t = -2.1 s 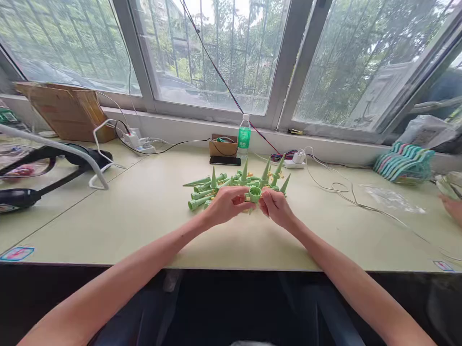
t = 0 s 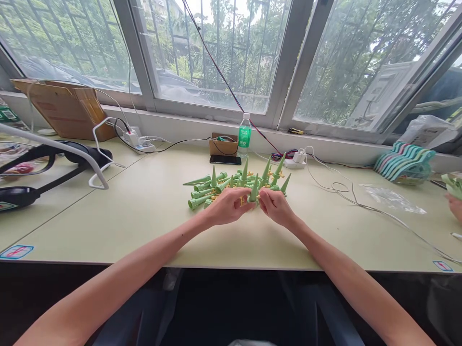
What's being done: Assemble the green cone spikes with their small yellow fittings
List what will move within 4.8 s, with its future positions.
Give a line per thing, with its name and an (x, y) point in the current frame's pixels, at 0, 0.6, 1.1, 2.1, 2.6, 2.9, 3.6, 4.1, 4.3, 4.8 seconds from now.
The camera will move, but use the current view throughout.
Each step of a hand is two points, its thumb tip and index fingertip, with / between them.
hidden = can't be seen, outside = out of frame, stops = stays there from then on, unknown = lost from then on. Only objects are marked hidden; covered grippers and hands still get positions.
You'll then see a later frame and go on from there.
left hand: (256, 204)/(251, 204) (252, 198)/(256, 191) (256, 192)/(247, 198) (256, 201)/(251, 196) (251, 186)/(245, 198) (254, 189)/(251, 213) (258, 201)/(245, 209) (256, 207)/(256, 198) (255, 204)/(255, 197) (252, 185)/(244, 202)

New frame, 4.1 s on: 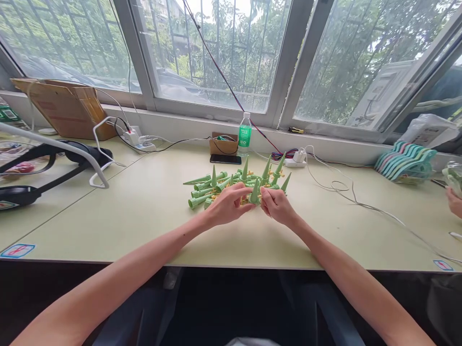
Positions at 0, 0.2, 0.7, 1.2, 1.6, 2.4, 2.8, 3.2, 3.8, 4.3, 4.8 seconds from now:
green cone spike: (255, 193) (254, 194) (257, 193) (257, 200) (255, 196) (257, 196) (256, 199) (256, 204) (253, 205) (253, 199) (253, 189)
left hand: (256, 206)/(256, 197) (255, 203)/(255, 196) (252, 184)/(244, 201) (258, 197)/(248, 205) (257, 199)/(249, 198) (255, 205)/(251, 197) (252, 202)/(254, 197) (249, 200)/(251, 200) (245, 201)/(249, 205) (249, 197)/(249, 194) (258, 203)/(249, 202)
right hand: (261, 188)/(268, 210) (261, 188)/(268, 209) (264, 187)/(268, 203) (263, 188)/(264, 200) (264, 188)/(263, 198) (261, 188)/(273, 210) (258, 191)/(273, 212) (257, 193)/(272, 213) (255, 196)/(270, 214) (259, 189)/(267, 208) (261, 189)/(265, 205)

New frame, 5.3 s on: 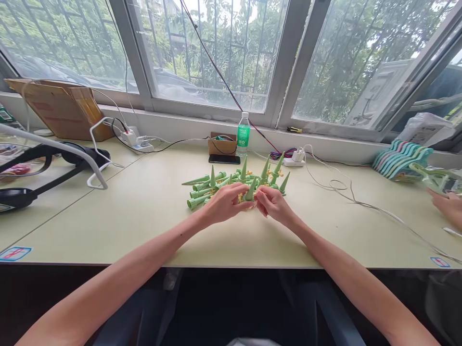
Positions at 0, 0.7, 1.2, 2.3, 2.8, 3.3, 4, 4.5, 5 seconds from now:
left hand: (255, 204)/(244, 201) (253, 206)/(257, 197) (254, 201)/(252, 188) (256, 203)/(250, 197) (250, 198)/(255, 194) (250, 188)/(244, 199) (256, 203)/(242, 207) (253, 204)/(257, 196) (254, 191)/(245, 208)
right hand: (257, 192)/(258, 203) (257, 190)/(264, 208) (260, 186)/(265, 205) (262, 187)/(265, 204) (260, 187)/(268, 210) (263, 186)/(268, 201) (260, 190)/(265, 206) (258, 189)/(268, 210) (262, 185)/(267, 203)

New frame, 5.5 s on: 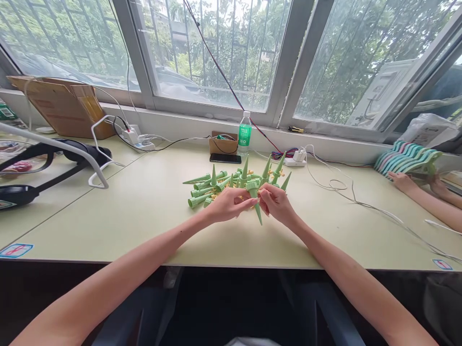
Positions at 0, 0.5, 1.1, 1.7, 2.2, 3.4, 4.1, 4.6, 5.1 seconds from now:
green cone spike: (256, 202) (256, 199) (258, 199) (253, 192) (251, 189) (261, 196) (257, 202) (257, 196) (257, 191)
left hand: (258, 201)/(248, 208) (260, 205)/(247, 208) (248, 199)/(257, 197) (259, 195)/(247, 207) (258, 195)/(244, 204) (255, 191)/(244, 207) (257, 198)/(246, 202) (254, 202)/(259, 194) (253, 191)/(247, 188)

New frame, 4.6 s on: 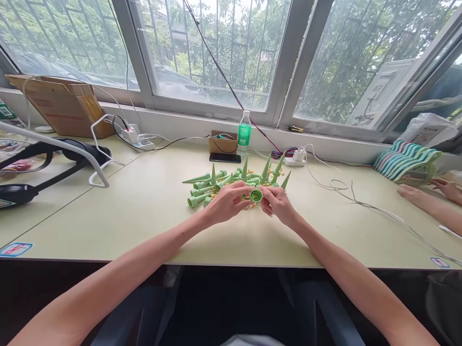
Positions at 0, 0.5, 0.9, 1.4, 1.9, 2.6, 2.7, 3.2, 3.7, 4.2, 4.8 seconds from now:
left hand: (253, 202)/(259, 194) (252, 191)/(246, 188) (257, 189)/(248, 205) (257, 197)/(244, 205) (253, 202)/(255, 203) (255, 190)/(249, 206) (257, 194)/(249, 209) (258, 205)/(247, 208) (256, 206)/(249, 207) (251, 204)/(254, 201) (255, 198)/(247, 190)

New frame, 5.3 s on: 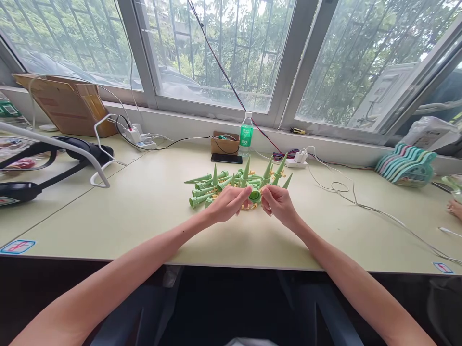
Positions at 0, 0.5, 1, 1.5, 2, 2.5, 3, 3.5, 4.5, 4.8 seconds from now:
green cone spike: (254, 195) (252, 189) (252, 186) (254, 189) (254, 197) (265, 188) (259, 198) (257, 199) (259, 189) (256, 196)
left hand: (253, 187)/(244, 212) (256, 196)/(241, 208) (257, 198)/(242, 200) (257, 206)/(246, 204) (254, 204)/(260, 200) (255, 189)/(250, 187) (258, 193)/(248, 203) (260, 198)/(248, 198) (252, 182)/(249, 198) (256, 187)/(252, 204)
right hand: (263, 188)/(264, 201) (263, 191)/(260, 197) (262, 191)/(261, 200) (263, 189)/(270, 207) (258, 190)/(268, 212) (271, 182)/(272, 200) (266, 187)/(268, 202) (265, 188)/(265, 199) (268, 185)/(270, 201) (264, 189)/(267, 203)

